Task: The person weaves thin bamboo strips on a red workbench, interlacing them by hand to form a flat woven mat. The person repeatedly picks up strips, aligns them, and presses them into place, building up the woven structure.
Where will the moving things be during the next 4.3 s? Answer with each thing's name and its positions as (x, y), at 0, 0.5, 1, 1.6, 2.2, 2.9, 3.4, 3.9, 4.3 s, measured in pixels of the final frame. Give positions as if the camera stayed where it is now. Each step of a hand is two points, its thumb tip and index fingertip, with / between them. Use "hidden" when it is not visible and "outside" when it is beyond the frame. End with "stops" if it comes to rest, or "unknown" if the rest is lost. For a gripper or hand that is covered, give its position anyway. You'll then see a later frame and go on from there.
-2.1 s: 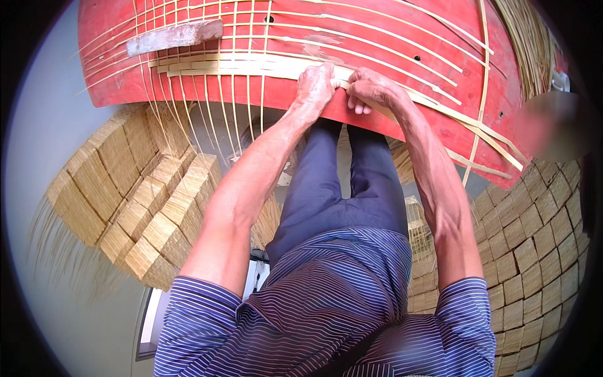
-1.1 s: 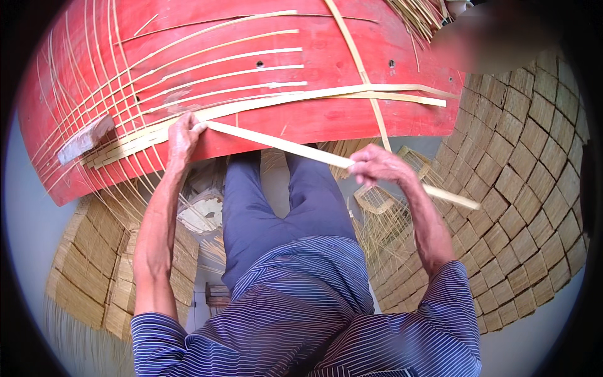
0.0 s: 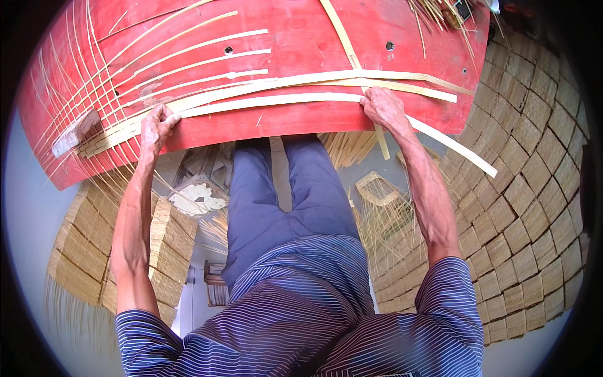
wide flat bamboo strip: (269, 100) (264, 101) (272, 99) (299, 99) (308, 98) (303, 97) (300, 96) (264, 100) (247, 101)
wide flat bamboo strip: (349, 49) (349, 49) (349, 49) (349, 49) (349, 49) (349, 49) (349, 49) (349, 49) outside
right hand: (364, 100)/(370, 102) (369, 101)/(371, 102) (356, 97)/(359, 97) (417, 109)/(420, 116) (417, 106)/(420, 110) (417, 102)/(418, 102) (415, 96)/(415, 97) (354, 42)/(362, 34) (357, 30)/(356, 27)

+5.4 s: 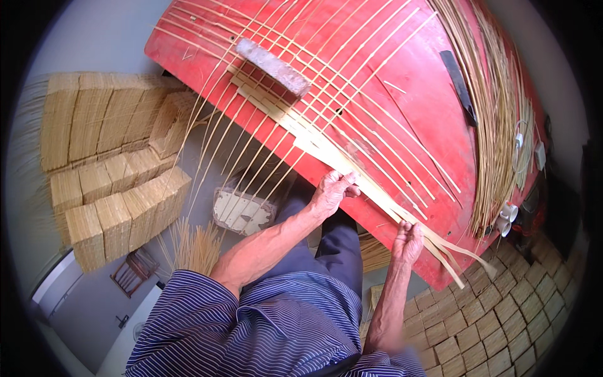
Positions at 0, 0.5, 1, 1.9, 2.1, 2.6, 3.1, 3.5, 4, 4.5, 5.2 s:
wide flat bamboo strip: (382, 200) (361, 199) (330, 198) (307, 188) (308, 190) (305, 186) (308, 174) (303, 162) (296, 144) (275, 128) (294, 131)
left hand: (355, 175)/(358, 176) (315, 173)/(315, 178) (276, 176)/(270, 167) (240, 155)/(240, 152) (243, 146)/(238, 140) (234, 143)/(235, 143) (240, 116)/(240, 115) (240, 112)/(240, 110) (245, 109)/(244, 108) (244, 114)/(238, 102) (254, 110)/(252, 99)
right hand: (420, 223)/(416, 224) (344, 193)/(347, 197) (320, 196)/(325, 204) (304, 190)/(308, 193) (310, 194)/(314, 198) (302, 185)/(307, 188) (310, 176)/(315, 181) (287, 154)/(297, 146) (289, 139)/(291, 134) (268, 102)/(275, 110) (282, 96)/(289, 102)

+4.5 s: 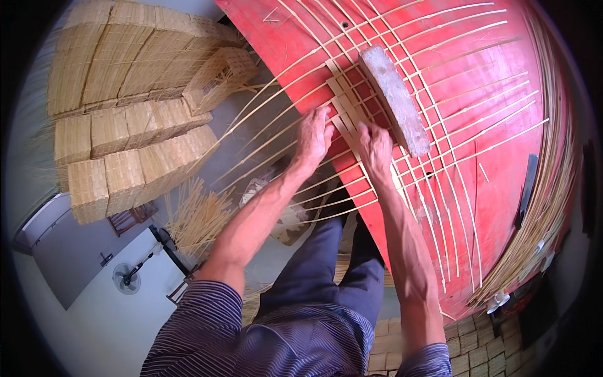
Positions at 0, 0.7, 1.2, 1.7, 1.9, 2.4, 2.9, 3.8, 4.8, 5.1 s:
wide flat bamboo strip: (363, 162) (377, 168) (368, 177) (391, 200) (396, 197) (395, 221) (392, 226) (386, 211) stops
left hand: (330, 125)/(329, 109) (344, 125)/(346, 113) (328, 125)/(330, 115) (333, 120)/(338, 112) (333, 119)/(338, 111) (362, 173)/(361, 167) (372, 196)/(370, 189) (374, 193)/(372, 183) stops
right hand: (363, 124)/(366, 135) (371, 112)/(376, 122) (356, 132)/(366, 133) (359, 165)/(372, 152) (362, 163)/(374, 151) (392, 231)/(400, 229) (391, 238)/(398, 237) (386, 214)/(384, 217) stops

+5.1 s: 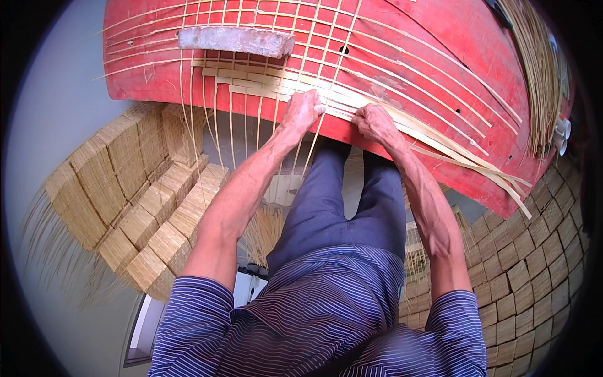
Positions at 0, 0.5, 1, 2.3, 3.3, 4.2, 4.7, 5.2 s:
wide flat bamboo strip: (351, 116) (351, 117) (373, 123) (391, 132) (405, 137) (413, 142) (407, 155) (431, 152)
left hand: (324, 108)/(314, 106) (326, 107)/(316, 105) (324, 104)/(317, 103) (316, 106)/(308, 104) (382, 128)/(375, 124) (383, 123)/(374, 122) (379, 128)/(371, 122) (370, 123)/(364, 124)
right hand: (355, 120)/(357, 122) (357, 120)/(357, 121) (334, 116)/(331, 122) (417, 146)/(424, 150) (417, 142)/(422, 143) (388, 138)/(387, 148) (420, 167)/(418, 177) (473, 183)/(472, 185)

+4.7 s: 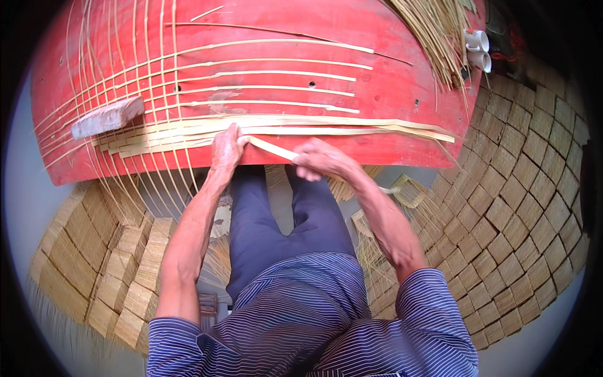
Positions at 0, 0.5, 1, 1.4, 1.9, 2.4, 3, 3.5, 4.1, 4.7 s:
wide flat bamboo strip: (283, 153) (315, 138) stops
left hand: (249, 138)/(239, 136) (238, 137)/(231, 141) stops
right hand: (298, 159)/(301, 169) (386, 148)/(388, 150) (389, 148)/(389, 151) (391, 146)/(389, 147) (389, 146)/(390, 147) stops

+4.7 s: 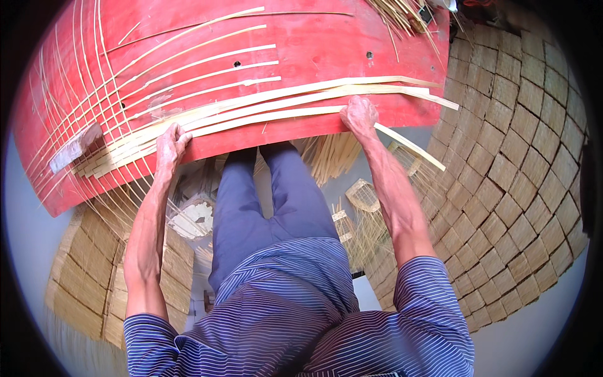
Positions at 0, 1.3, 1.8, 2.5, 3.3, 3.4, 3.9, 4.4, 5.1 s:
wide flat bamboo strip: (266, 117) (287, 120) (287, 120) (287, 119) (287, 118) (283, 121) (255, 112) (255, 94) (255, 94)
left hand: (188, 134)/(181, 139) (180, 139)/(175, 144) (181, 139)/(175, 144) (181, 139)/(175, 144) (179, 140)/(174, 145) (182, 141)/(177, 146) (193, 131)/(187, 133) (205, 175)/(201, 175) (130, 198)/(125, 181)
right hand: (348, 108)/(351, 108) (395, 113)/(398, 115) (395, 112)/(399, 115) (394, 110)/(397, 112) (392, 107)/(394, 110) (393, 109)/(396, 112) (395, 108)/(402, 104) (185, 158)/(169, 141) (162, 155)/(132, 146)

